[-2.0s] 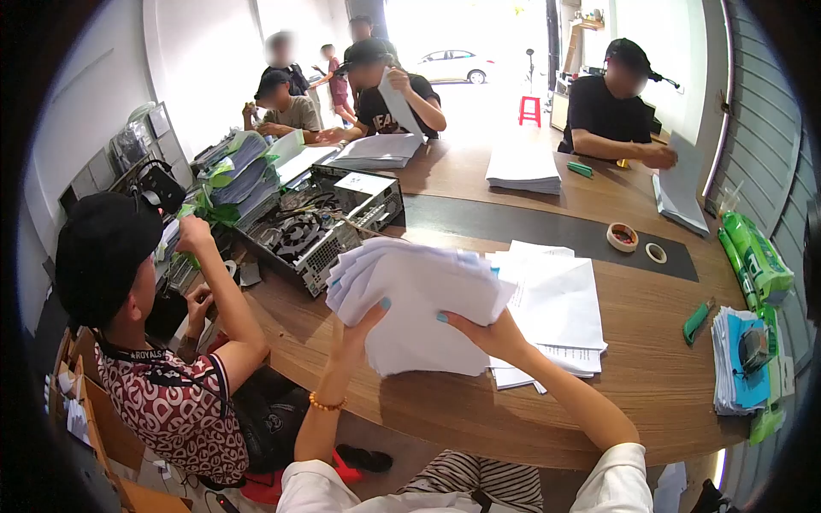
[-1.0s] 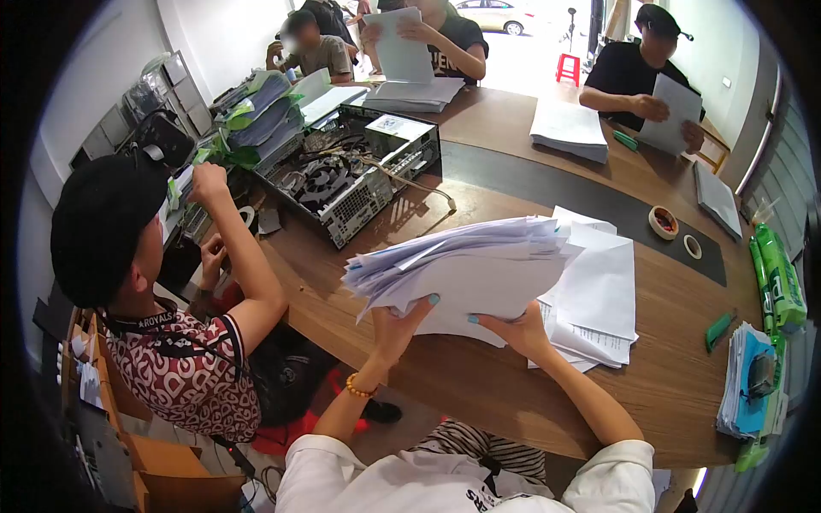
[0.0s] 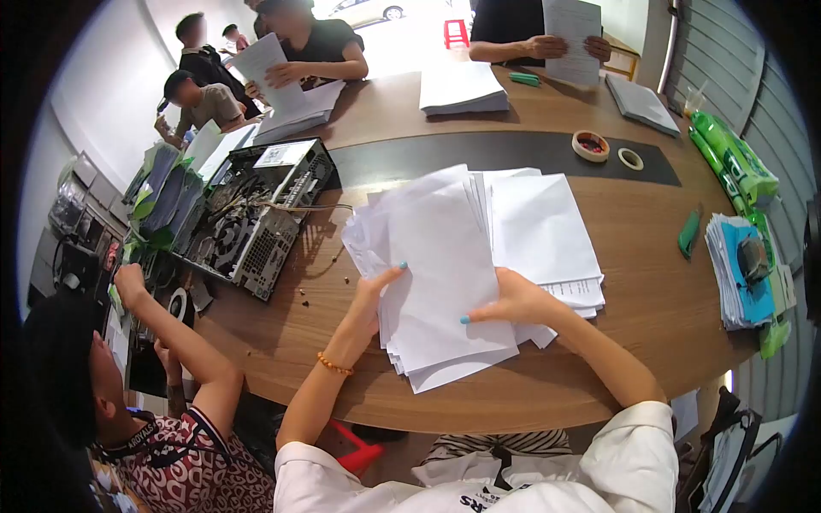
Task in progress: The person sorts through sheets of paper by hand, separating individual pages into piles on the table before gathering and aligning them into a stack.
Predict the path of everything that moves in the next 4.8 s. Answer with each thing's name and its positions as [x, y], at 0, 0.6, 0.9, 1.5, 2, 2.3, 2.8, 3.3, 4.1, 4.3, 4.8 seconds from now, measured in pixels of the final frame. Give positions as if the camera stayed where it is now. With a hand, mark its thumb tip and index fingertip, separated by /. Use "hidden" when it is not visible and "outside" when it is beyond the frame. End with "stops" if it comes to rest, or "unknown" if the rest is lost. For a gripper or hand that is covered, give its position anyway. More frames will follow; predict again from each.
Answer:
thick stack of white paper: [434, 276] [383, 208] [390, 213] [400, 226] [358, 241] [339, 246] [394, 269] [387, 292] [404, 265] [398, 273] [427, 286]
creased printed sheet: hidden hidden hidden hidden [437, 282] [437, 287] [467, 148] [385, 249] hidden hidden hidden
left hand: [402, 266]/[406, 258] [343, 239]/[326, 206] [339, 233]/[330, 214] [365, 272]/[360, 248] [332, 250]/[344, 238] [306, 256]/[325, 237] [359, 259]/[367, 251] [338, 262]/[357, 251] [379, 271]/[372, 249] [355, 276]/[353, 250] [390, 259]/[388, 247]
right hand: [469, 316]/[467, 281] [424, 258]/[423, 225] [419, 251]/[418, 218] [442, 238]/[438, 225] [451, 265]/[431, 264] [457, 292]/[440, 284] [537, 153]/[528, 141] [446, 248]/[443, 250] [424, 227]/[442, 195] [432, 224]/[429, 194] [446, 242]/[447, 216]

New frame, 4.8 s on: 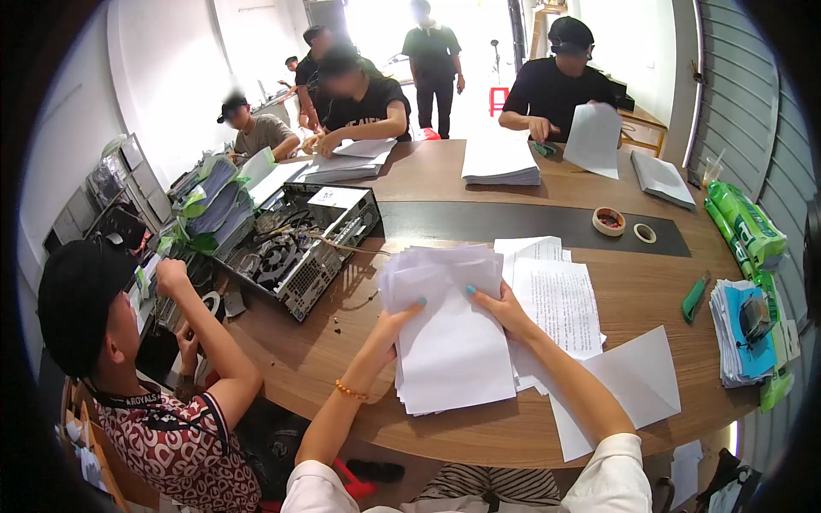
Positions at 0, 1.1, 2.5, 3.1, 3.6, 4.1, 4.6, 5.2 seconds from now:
thick stack of white paper: [449, 328] [557, 385] [426, 349] [412, 353] [424, 362] [422, 357] [422, 355] [424, 342]
printed white sheet: hidden [557, 278] [503, 284] [448, 325] [442, 317] [433, 325] [437, 306] [423, 333]
left hand: [422, 300]/[421, 291] [541, 368]/[537, 360] [398, 330]/[401, 323] [394, 318]/[403, 317] [403, 338]/[403, 316] [405, 339]/[405, 318] [394, 320]/[400, 313] [395, 329]/[399, 322]
right hand: [470, 292]/[474, 272] [603, 216]/[583, 212] [517, 288]/[513, 278] [483, 318]/[465, 303] [468, 320]/[465, 311] [458, 314]/[445, 317] [485, 322]/[485, 271] [449, 380]/[427, 360]

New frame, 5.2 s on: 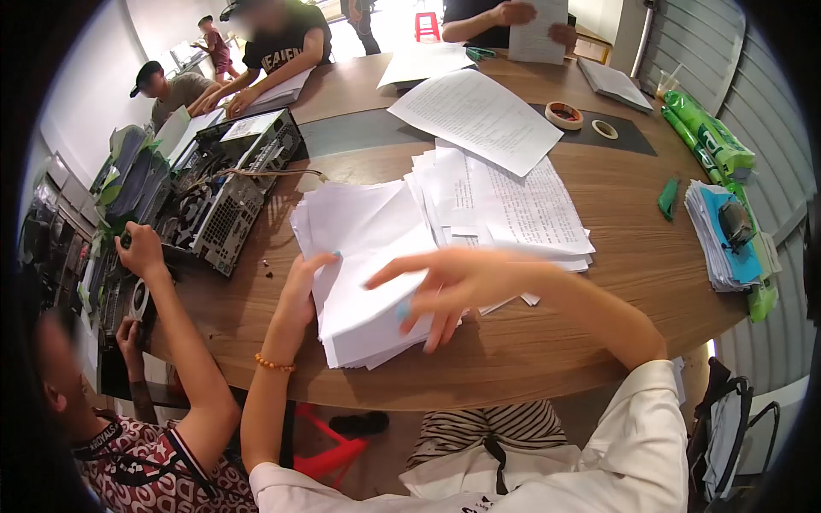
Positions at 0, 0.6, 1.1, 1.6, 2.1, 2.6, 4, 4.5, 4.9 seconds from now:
thick stack of white paper: [372, 267] [381, 267] [378, 271] [349, 283] [381, 280] [382, 273] [382, 281] [371, 274] [376, 271]
printed white sheet: [529, 208] [520, 216] [485, 221] [433, 277] [376, 256] [374, 254] hidden hidden hidden
printed white sheet: hidden hidden hidden hidden hidden hidden [414, 207] [366, 254] [370, 256]
printed white sheet: hidden hidden hidden hidden [525, 221] [533, 245] [543, 302] stops
right hand: [416, 307]/[379, 286] [514, 275]/[509, 226] [498, 193]/[490, 191] [369, 227]/[350, 224] [346, 176]/[337, 144] [550, 337]/[536, 268] [425, 164]/[422, 167] [388, 201]/[385, 191] [527, 349]/[515, 265]

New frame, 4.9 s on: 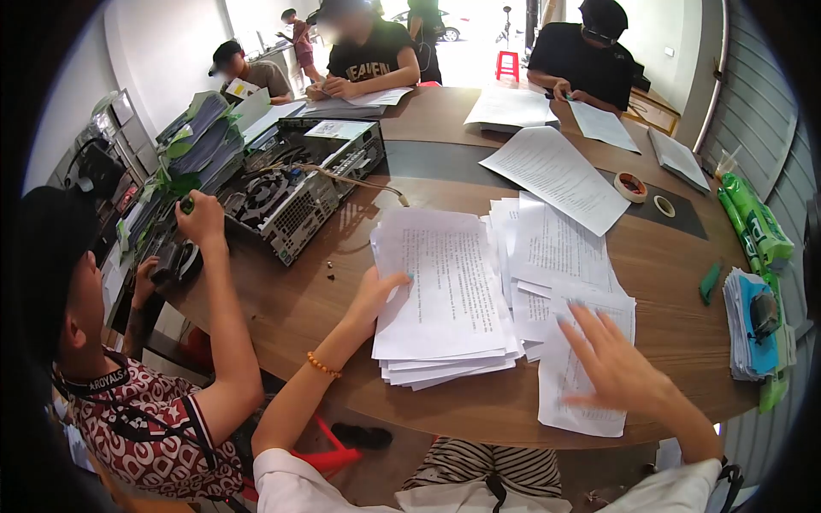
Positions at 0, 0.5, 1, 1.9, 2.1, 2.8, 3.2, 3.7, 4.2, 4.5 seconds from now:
printed white sheet: [585, 359] [555, 414] [438, 280] hidden hidden hidden hidden hidden hidden hidden
printed white sheet: hidden [571, 250] [571, 250] [571, 250] [571, 250] [566, 242] [567, 246] [562, 234] [576, 276] [586, 300]
left hand: [407, 277]/[410, 267] [405, 276]/[407, 263] [400, 267]/[409, 265] [392, 263]/[414, 266] [396, 255]/[422, 258] [402, 266]/[405, 264] stops
right hand: [563, 399]/[572, 322] [635, 452]/[627, 440] [460, 224]/[454, 210] [456, 322]/[457, 321] [457, 320]/[459, 320] [559, 301]/[563, 256] [562, 277]/[566, 268] [542, 286]/[539, 267] [575, 288]/[565, 279] [580, 277]/[553, 265]

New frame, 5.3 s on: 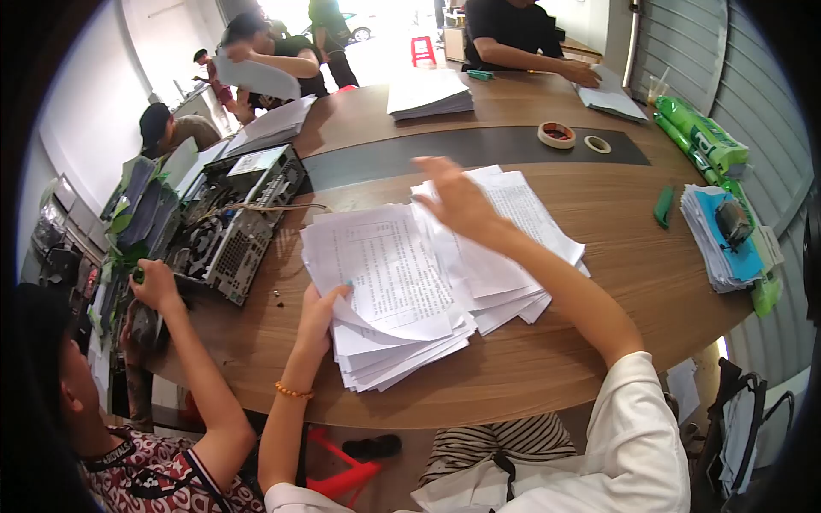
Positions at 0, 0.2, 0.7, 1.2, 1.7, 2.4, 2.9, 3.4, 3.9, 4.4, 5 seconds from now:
thick stack of white paper: [385, 295] [386, 292] [385, 294] [385, 292] [383, 292] [382, 291] [382, 293] [383, 292] [390, 329] [388, 314] [387, 312]
printed white sheet: [500, 237] [506, 233] [515, 185] [380, 267] [378, 274] [376, 271] [377, 273] [379, 272] hidden hidden hidden
printed white sheet: hidden hidden [498, 258] [498, 258] [494, 244] [517, 229] [502, 210] [484, 193] [348, 275] [358, 254] [373, 247]
left hand: [346, 288]/[345, 275] [347, 288]/[347, 274] [343, 286]/[343, 273] [330, 278]/[341, 272] [343, 286]/[341, 273] [339, 287]/[339, 274] [341, 286]/[340, 274] [341, 286]/[339, 275] [339, 289]/[342, 279] [309, 274]/[324, 266] [328, 279]/[338, 273]
right hand: [415, 196]/[423, 166] [525, 196]/[546, 174] [550, 168]/[546, 164] [435, 284]/[413, 292] [478, 202]/[488, 167] [531, 197]/[544, 175] [530, 175]/[532, 178] [523, 161]/[526, 159] [436, 288]/[432, 285] [434, 246]/[420, 253] [431, 282]/[438, 273]

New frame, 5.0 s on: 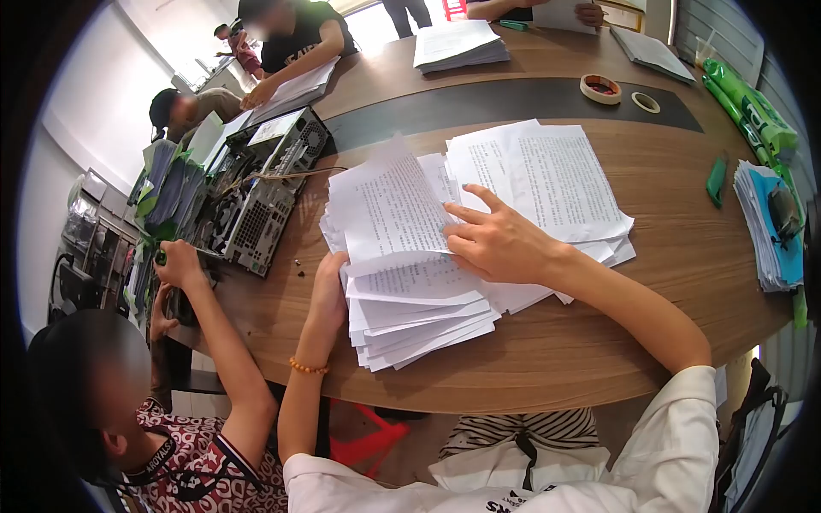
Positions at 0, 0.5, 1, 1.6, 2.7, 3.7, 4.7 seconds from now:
thick stack of white paper: [410, 282] [408, 263] [407, 261] [413, 286] [406, 265] stops
printed white sheet: [395, 212] [405, 236] [406, 235] hidden hidden hidden hidden
printed white sheet: [567, 182] [567, 182] [560, 192] [396, 225] [399, 244] hidden hidden
printed white sheet: hidden hidden hidden [567, 185] [550, 188] [408, 248] [404, 246]
printed white sheet: hidden hidden hidden hidden hidden [529, 178] [535, 149]
left hand: [346, 248]/[358, 240] [369, 258]/[366, 242] [365, 257]/[362, 243] [357, 255]/[361, 241] [365, 256]/[364, 243] [354, 247]/[362, 237] [368, 258]/[366, 243]
right hand: [453, 254]/[461, 244] [510, 162]/[533, 125] [574, 147]/[576, 132] [458, 263]/[425, 246] [558, 158]/[569, 139] [486, 253]/[471, 274] [551, 139]/[559, 140]

